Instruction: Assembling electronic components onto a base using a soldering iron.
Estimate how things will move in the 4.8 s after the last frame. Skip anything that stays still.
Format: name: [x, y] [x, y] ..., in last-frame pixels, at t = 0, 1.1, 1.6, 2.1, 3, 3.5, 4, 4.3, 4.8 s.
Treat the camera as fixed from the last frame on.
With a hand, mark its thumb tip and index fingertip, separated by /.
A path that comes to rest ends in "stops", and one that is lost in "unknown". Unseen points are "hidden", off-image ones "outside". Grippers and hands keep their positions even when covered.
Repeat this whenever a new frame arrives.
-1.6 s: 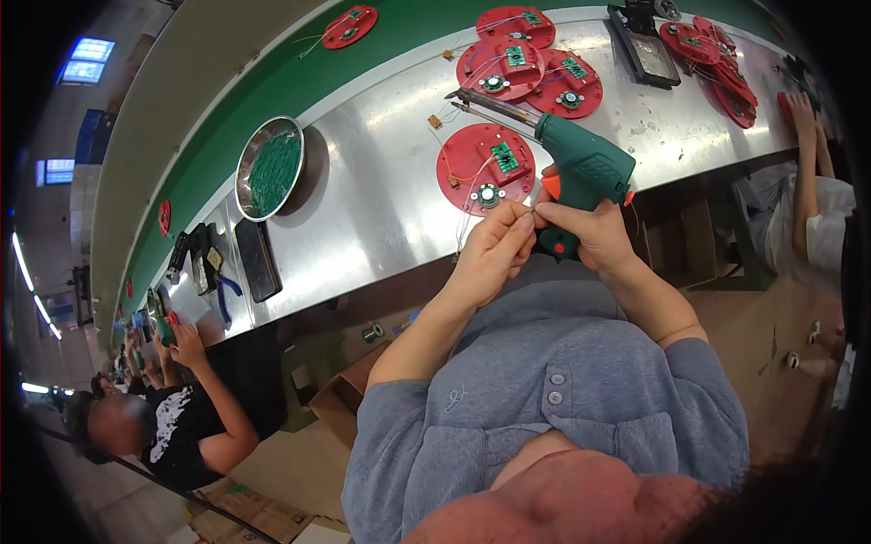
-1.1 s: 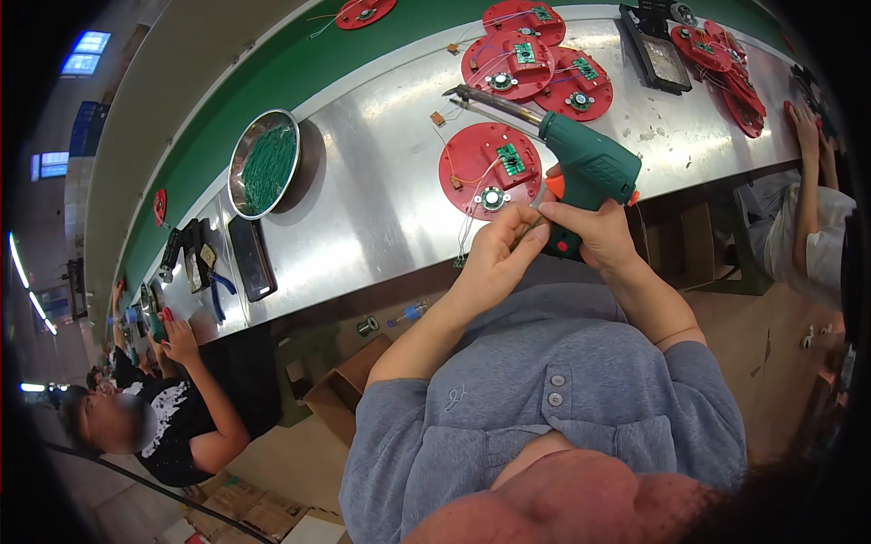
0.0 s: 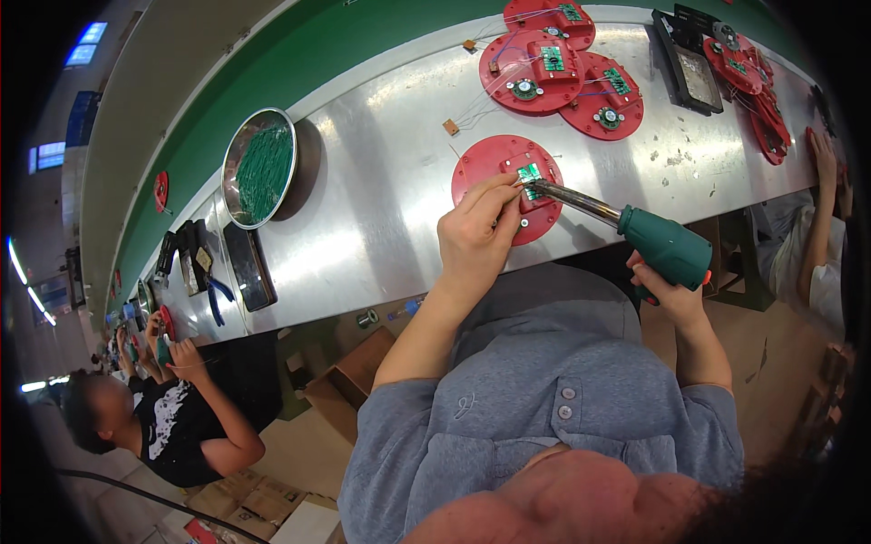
green soldering gun: [663, 245] [658, 208] [614, 188] [665, 215] [665, 244] [673, 247] [684, 241] [761, 202] [765, 145]
red round base with circuit board: [508, 186] [508, 186] [508, 186] [508, 186] [508, 186] [508, 186] [508, 186] [508, 186] [436, 44]
left hand: [516, 199]/[515, 190] [512, 199]/[512, 186] [527, 236]/[535, 208] [514, 203]/[512, 196] stops
right hand: [637, 269]/[637, 245] [638, 227]/[619, 214] [555, 245]/[568, 192] [622, 235]/[616, 204] [639, 269]/[640, 249] [642, 271]/[640, 244] [656, 267]/[652, 234] [751, 208]/[737, 193] [758, 139]/[745, 146]

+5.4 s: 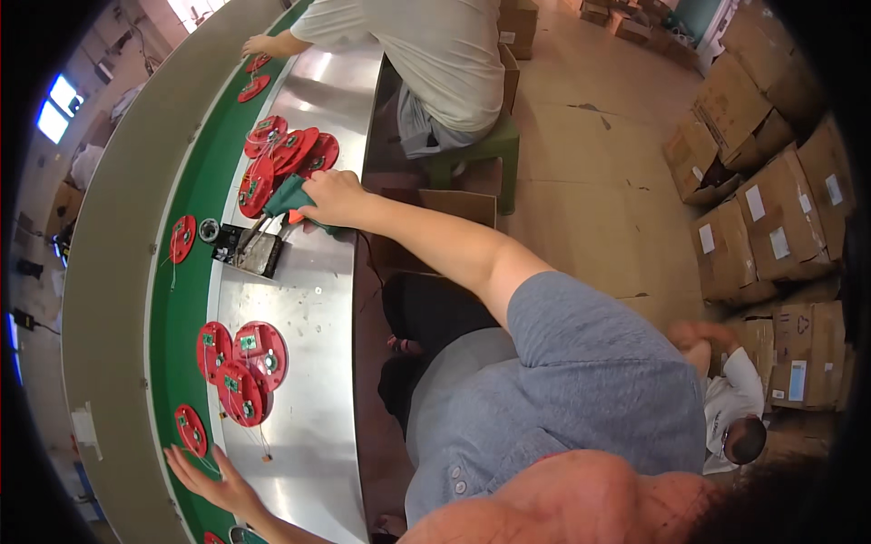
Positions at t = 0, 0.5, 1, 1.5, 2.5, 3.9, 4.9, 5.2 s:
red round base with circuit board: [212, 539] [212, 539] [212, 539] [212, 539] [212, 539] [212, 539] [183, 434] [192, 425]
left hand: [208, 450]/[174, 446] [364, 513]/[337, 512] unknown
right hand: [300, 217]/[313, 200] [528, 156]/[521, 121] [664, 314]/[734, 247] [714, 253]/[744, 93] [737, 142]/outside [451, 318]/[442, 326] [342, 178]/[351, 164] [334, 192]/[341, 176]

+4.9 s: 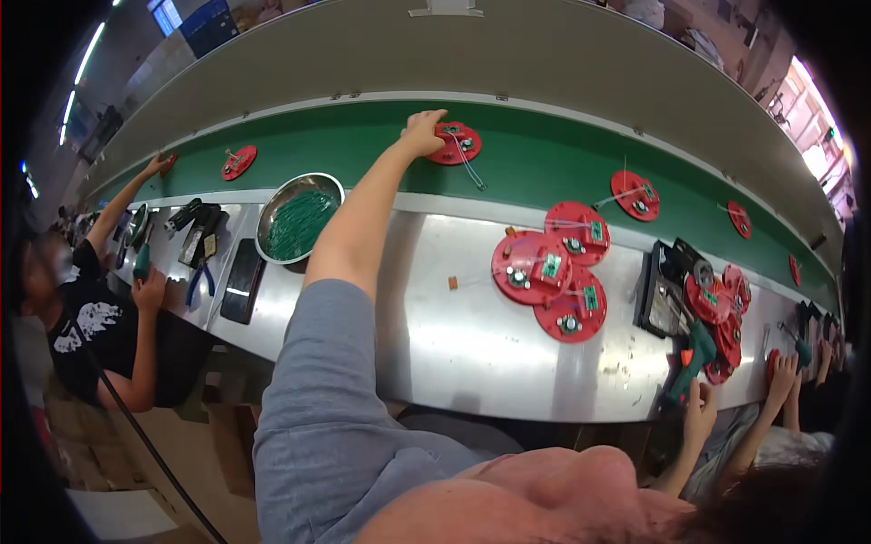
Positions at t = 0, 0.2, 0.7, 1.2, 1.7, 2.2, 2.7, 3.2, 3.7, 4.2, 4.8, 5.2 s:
green soldering gun: [700, 345] [696, 347] [710, 354] [622, 393] [571, 378] [580, 396] [592, 385] [538, 378] [574, 385] [560, 369] [569, 386] [530, 389]
red round base with circuit board: [453, 143] [459, 153] [459, 341] [469, 344] [479, 353] stops
bunch of short green wires: hidden hidden hidden hidden hidden hidden [294, 207] [447, 291] [475, 335] [501, 374] [489, 362] [461, 316]
left hand: [443, 137]/[446, 109] [460, 151]/[457, 126] [456, 330]/[502, 324] [479, 352]/[482, 311] [447, 313]/[451, 296] [321, 209]/[320, 208] [291, 190]/[293, 192] [438, 292]/[454, 294] [490, 354]/[495, 350] [490, 386]/[493, 389] [484, 364]/[491, 377] [461, 326]/[476, 324]
right hand: [695, 384]/[700, 386] [684, 375]/[692, 374] [699, 363]/[697, 368] [620, 398]/[601, 373] [581, 377]/[552, 354] [590, 396]/[572, 362] [580, 379]/[580, 355] [496, 373]/[526, 337] [525, 379]/[553, 350] [518, 374]/[542, 346] [539, 372]/[556, 348] [536, 379]/[510, 357]

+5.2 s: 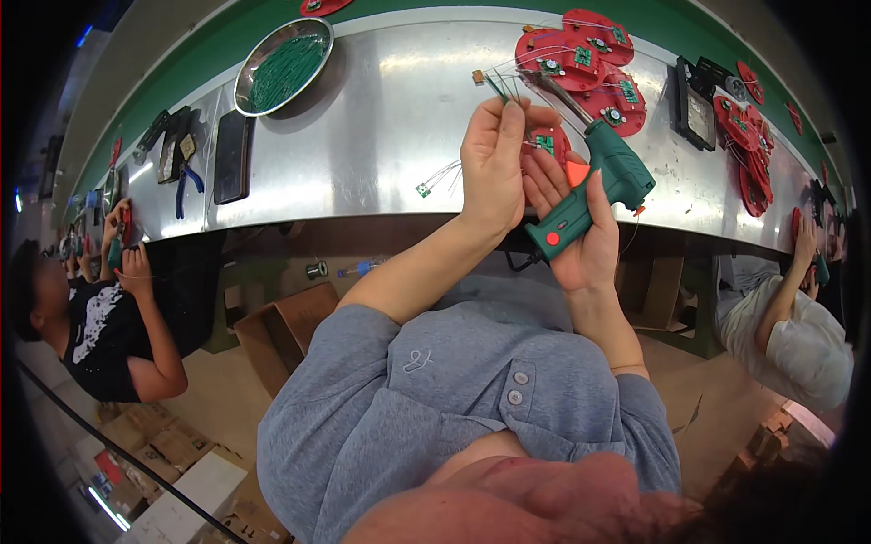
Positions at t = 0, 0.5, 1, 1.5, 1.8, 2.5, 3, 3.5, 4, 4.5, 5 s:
green soldering gun: [615, 166] [614, 160] [625, 135] [626, 145] [655, 213] [644, 251] [643, 255] [657, 256] [662, 253] [704, 254] [692, 237]
red round base with circuit board: [325, 5] [325, 5] [325, 5] [325, 5] [325, 5] [325, 5] [325, 5] [325, 5] [325, 5] outside [467, 33]
bunch of short green wires: [508, 98] [525, 117] [535, 168] [520, 175] [529, 158] [521, 153] [522, 155] [523, 153] [519, 145] [495, 65] [470, 2]
left hand: [511, 107]/[525, 107] [531, 131]/[539, 121] [542, 180]/[549, 182] [539, 181]/[543, 171] [524, 163]/[531, 150] [520, 160]/[522, 153] [520, 162]/[523, 154] [521, 157]/[523, 152] [514, 146]/[520, 140] outside [492, 29]/[474, 9]
right hand: [602, 171]/[565, 149] [608, 165]/[569, 144] [562, 161]/[580, 129] [558, 164]/[575, 133] [625, 216]/[621, 187] [610, 260]/[614, 240] [607, 266]/[612, 252] [622, 264]/[628, 239] [633, 259]/[629, 245] [685, 255]/[673, 244] [680, 238]/[659, 221]

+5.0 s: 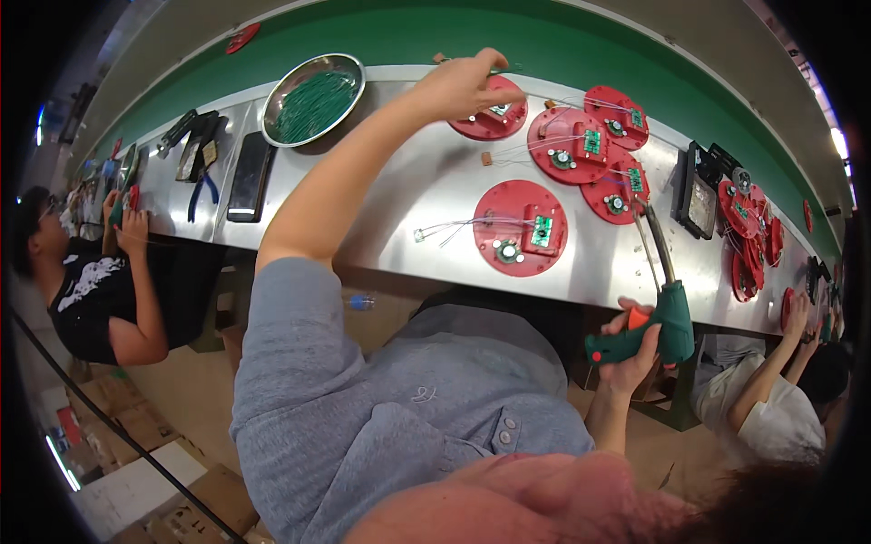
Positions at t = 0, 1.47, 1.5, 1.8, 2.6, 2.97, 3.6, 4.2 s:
green soldering gun: [671, 324] [635, 307] [634, 312] [628, 334] [626, 332] [625, 334] [636, 336] [659, 338]
bunch of short green wires: [497, 69] [521, 227] [519, 228] [517, 229] [513, 228] [514, 228] [515, 228] hidden
left hand: [513, 101]/[500, 76] [519, 236]/[522, 226] [518, 236]/[522, 226] [518, 235]/[519, 225] [515, 233]/[518, 225] [516, 233]/[519, 224] [517, 231]/[519, 223] [529, 243]/[527, 204]
right hand: [658, 324]/[641, 305] [605, 305]/[600, 282] [605, 313]/[598, 288] [598, 338]/[599, 317] [588, 337]/[597, 324] [588, 340]/[598, 327] [602, 339]/[608, 320] [630, 339]/[625, 326]

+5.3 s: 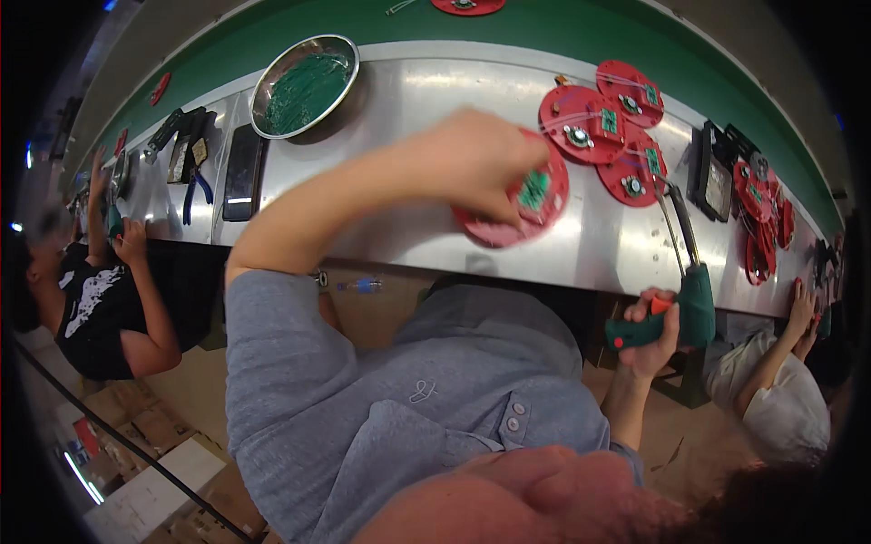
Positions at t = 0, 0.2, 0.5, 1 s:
green soldering gun: [693, 307] [672, 289] [651, 269] [630, 254]
red round base with circuit board: [513, 193] [538, 216] stops
bunch of short green wires: hidden hidden [552, 248] [556, 267]
left hand: [511, 209]/[522, 159] [554, 242]/[550, 201] [560, 259]/[561, 271] [562, 276]/[564, 287]
right hand: [677, 308]/[661, 295] [656, 288]/[637, 274] [618, 270]/[613, 253] [569, 269]/[591, 238]

